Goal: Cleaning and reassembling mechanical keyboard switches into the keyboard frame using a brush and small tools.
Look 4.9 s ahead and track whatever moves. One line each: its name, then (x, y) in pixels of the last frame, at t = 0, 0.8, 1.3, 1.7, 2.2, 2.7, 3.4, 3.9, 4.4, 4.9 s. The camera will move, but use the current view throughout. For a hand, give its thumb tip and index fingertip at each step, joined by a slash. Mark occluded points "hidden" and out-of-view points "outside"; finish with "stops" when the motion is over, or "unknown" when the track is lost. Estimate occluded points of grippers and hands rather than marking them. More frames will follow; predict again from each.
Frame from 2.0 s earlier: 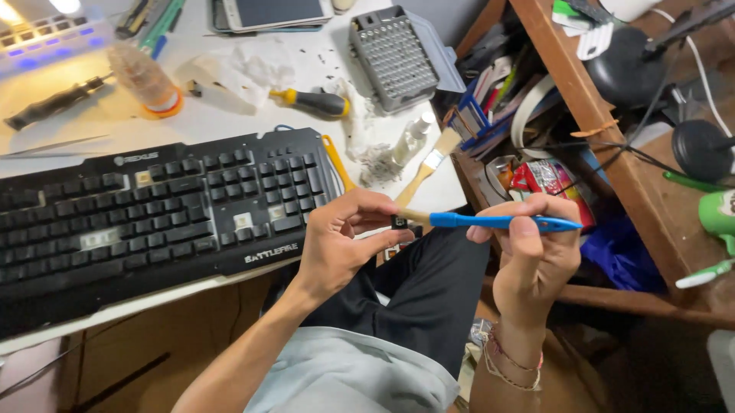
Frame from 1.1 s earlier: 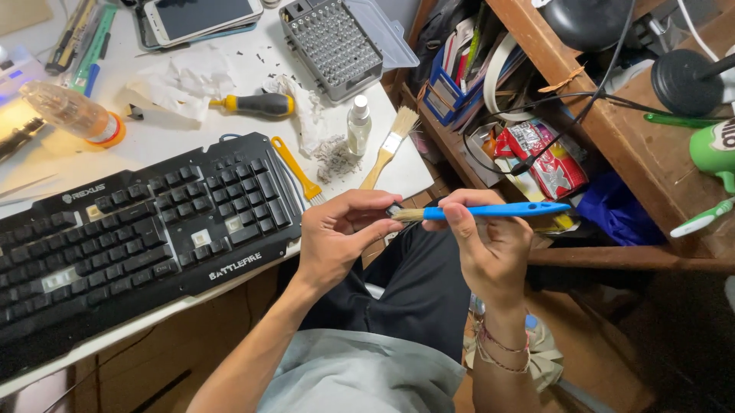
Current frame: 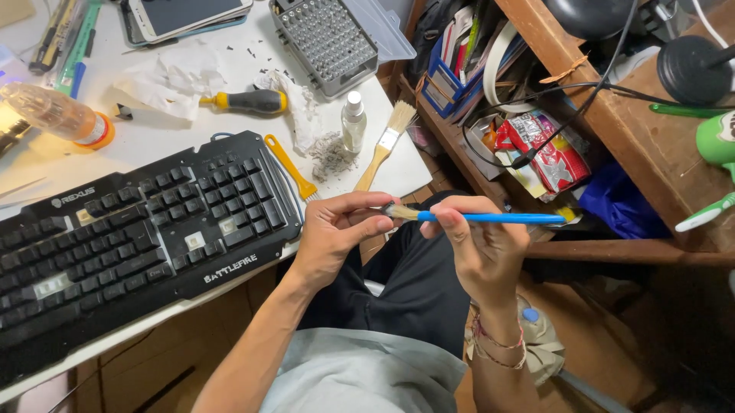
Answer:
blue-handled small brush: (478, 217) (475, 217) (495, 215) (514, 225) (482, 219) (437, 211) (368, 203) (350, 202) (313, 199) (197, 106)
black keycap: (388, 210) (393, 210) (410, 213) (421, 219) (390, 213) (351, 211) (288, 211) (278, 209) (212, 170) (132, 125)
left hand: (394, 223)/(392, 194) (396, 223)/(399, 193) (403, 221)/(406, 201) (417, 226)/(422, 207) (385, 227)/(389, 206) (351, 221)/(353, 199) (286, 226)/(292, 205) (275, 224)/(283, 200) (258, 189)/(258, 167) (133, 128)/(157, 114)
right hand: (439, 205)/(428, 211) (444, 204)/(436, 210) (459, 202)/(445, 211) (480, 212)/(463, 218) (449, 205)/(430, 216) (407, 200)/(392, 213) (335, 199)/(335, 205) (311, 201)/(314, 205) (259, 198)/(262, 194) (146, 105)/(155, 109)

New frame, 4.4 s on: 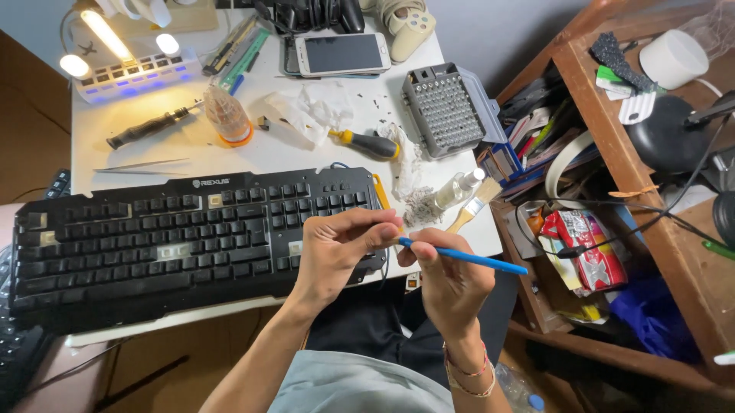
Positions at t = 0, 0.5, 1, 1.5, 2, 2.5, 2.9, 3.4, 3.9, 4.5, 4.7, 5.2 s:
blue-handled small brush: (457, 255) (403, 165) (316, 88) (296, 97) (300, 102) (299, 105) (315, 117) (371, 173) (457, 277) (519, 345) (546, 366) (562, 388)
black keycap: (362, 204) (322, 155) (250, 114) (251, 116) (254, 119) (257, 120) (252, 115) (307, 143) (379, 229) hidden hidden hidden
white smartphone: (342, 53) (342, 53) (342, 53) (338, 56) (346, 23) (329, 56) (338, 56) (338, 56) (338, 56) hidden hidden hidden
left hand: (396, 229)/(396, 211) (333, 161)/(334, 149) (263, 110)/(263, 110) (269, 120)/(257, 109) (271, 122)/(262, 111) (271, 124)/(263, 112) (268, 119)/(263, 108) (306, 150)/(317, 135) (379, 234)/(386, 222) (446, 320)/(448, 307) (474, 337)/(472, 326) (501, 356)/(495, 343)
right hand: (416, 242)/(406, 236) (370, 156)/(355, 153) (384, 4)/(359, 12) (355, 86)/(327, 38) (344, 60)/(346, 12) (337, 88)/(329, 39) (294, 126)/(310, 115) (370, 182)/(368, 176) (462, 303)/(437, 269) (523, 342)/(504, 335) (552, 365)/(532, 356) (570, 384)/(547, 378)

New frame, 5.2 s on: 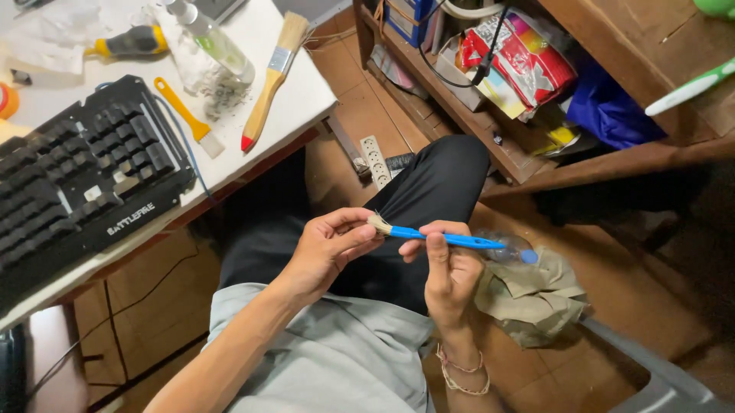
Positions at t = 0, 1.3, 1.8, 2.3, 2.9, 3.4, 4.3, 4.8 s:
blue-handled small brush: (436, 236) (316, 183) (324, 153) (327, 196) (334, 250) (343, 206) (381, 228) (527, 348)
black keycap: hidden hidden hidden hidden hidden hidden (329, 239) (453, 294)
black desk drawer with red front: (230, 187) hidden hidden (208, 238) (215, 270) (226, 245) (209, 184) (209, 184)
left hand: (374, 228)/(376, 217) (240, 216)/(249, 205) (244, 235)/(243, 225) (270, 272)/(267, 257) (281, 313)/(278, 300) (274, 273)/(267, 259) (333, 246)/(330, 230) (449, 300)/(455, 281)
right hand: (439, 229)/(422, 232) (306, 157)/(308, 172) (289, 150)/(301, 148) (305, 185)/(320, 189) (312, 232)/(326, 240) (314, 198)/(338, 196) (382, 203)/(369, 219) (529, 342)/(506, 323)

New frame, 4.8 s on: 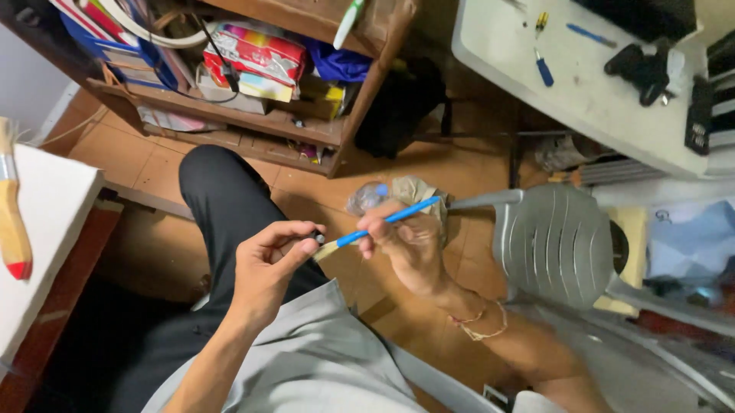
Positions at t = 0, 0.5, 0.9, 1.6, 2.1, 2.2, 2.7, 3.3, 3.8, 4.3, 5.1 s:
blue-handled small brush: (377, 227) (430, 281) (439, 273) (447, 239) (354, 215) (328, 228) outside outside outside outside outside
black keycap: (318, 237) (370, 287) (374, 276) (382, 255) (326, 256) (307, 271) outside outside hidden hidden hidden
left hand: (318, 243)/(314, 228) (370, 290)/(370, 277) (376, 290)/(373, 276) (378, 256)/(377, 245) (318, 262)/(317, 249) (302, 277)/(301, 262) outside outside outside outside outside
right hand: (371, 221)/(358, 224) (432, 278)/(419, 278) (432, 270)/(424, 273) (435, 241)/(431, 243) (326, 245)/(322, 240) (300, 261)/(297, 259) outside outside outside outside outside

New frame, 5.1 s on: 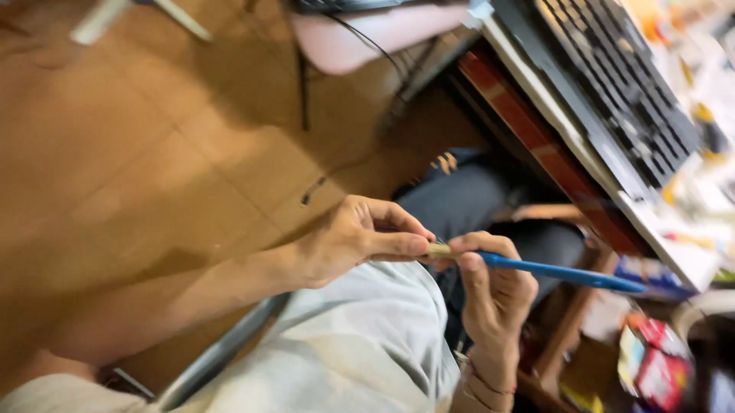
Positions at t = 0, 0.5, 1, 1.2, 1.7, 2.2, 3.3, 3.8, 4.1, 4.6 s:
blue-handled small brush: (534, 268) (555, 295) (535, 243) (581, 254) (715, 250) outside (686, 121) (690, 114) stops
black keycap: hidden hidden hidden hidden hidden hidden outside (734, 173) outside outside
left hand: (423, 246)/(425, 238) (439, 257)/(443, 248) (402, 216)/(410, 212) (453, 214)/(455, 211) (639, 209)/(637, 201) (708, 173)/(701, 166) outside outside (733, 190)/outside outside
right hand: (468, 251)/(454, 247) (459, 258)/(467, 255) (436, 217)/(442, 219) (481, 214)/(488, 217) (660, 211)/(646, 214) outside/(710, 184) (724, 148)/(718, 145) (722, 162)/outside (721, 197)/(707, 204) (700, 231)/(704, 224)

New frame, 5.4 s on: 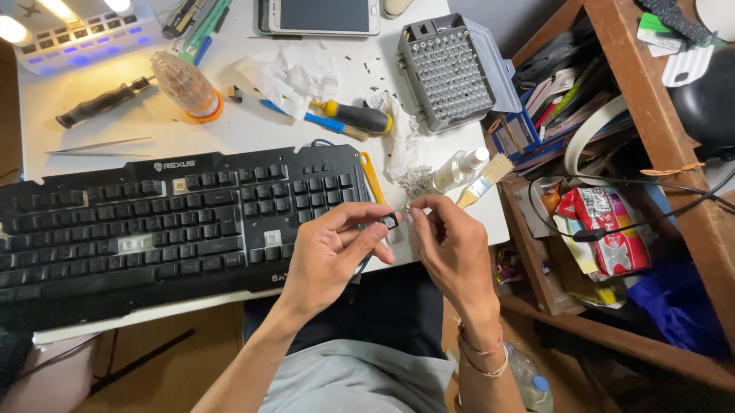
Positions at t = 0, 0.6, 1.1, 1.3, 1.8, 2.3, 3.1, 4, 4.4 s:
black keycap: (389, 220) (409, 226) (410, 231) (412, 229) (398, 219) (373, 222) (295, 183) (258, 122) hidden
small dirty tissue wad: (409, 210) (421, 231) (422, 230) (423, 228) hidden hidden hidden hidden hidden
left hand: (383, 230)/(389, 214) (409, 234)/(407, 218) (415, 239)/(412, 221) (414, 236)/(412, 218) (404, 228)/(400, 212) (385, 226)/(375, 216) (280, 190)/(289, 177) (229, 144)/(241, 145) (221, 146)/(227, 145)
right hand: (419, 212)/(414, 208) (429, 233)/(424, 225) (428, 236)/(430, 229) (428, 235)/(431, 226) (420, 212)/(411, 203) (371, 241)/(370, 211) (294, 198)/(292, 168) (260, 122)/(256, 103) (237, 102)/(236, 90)

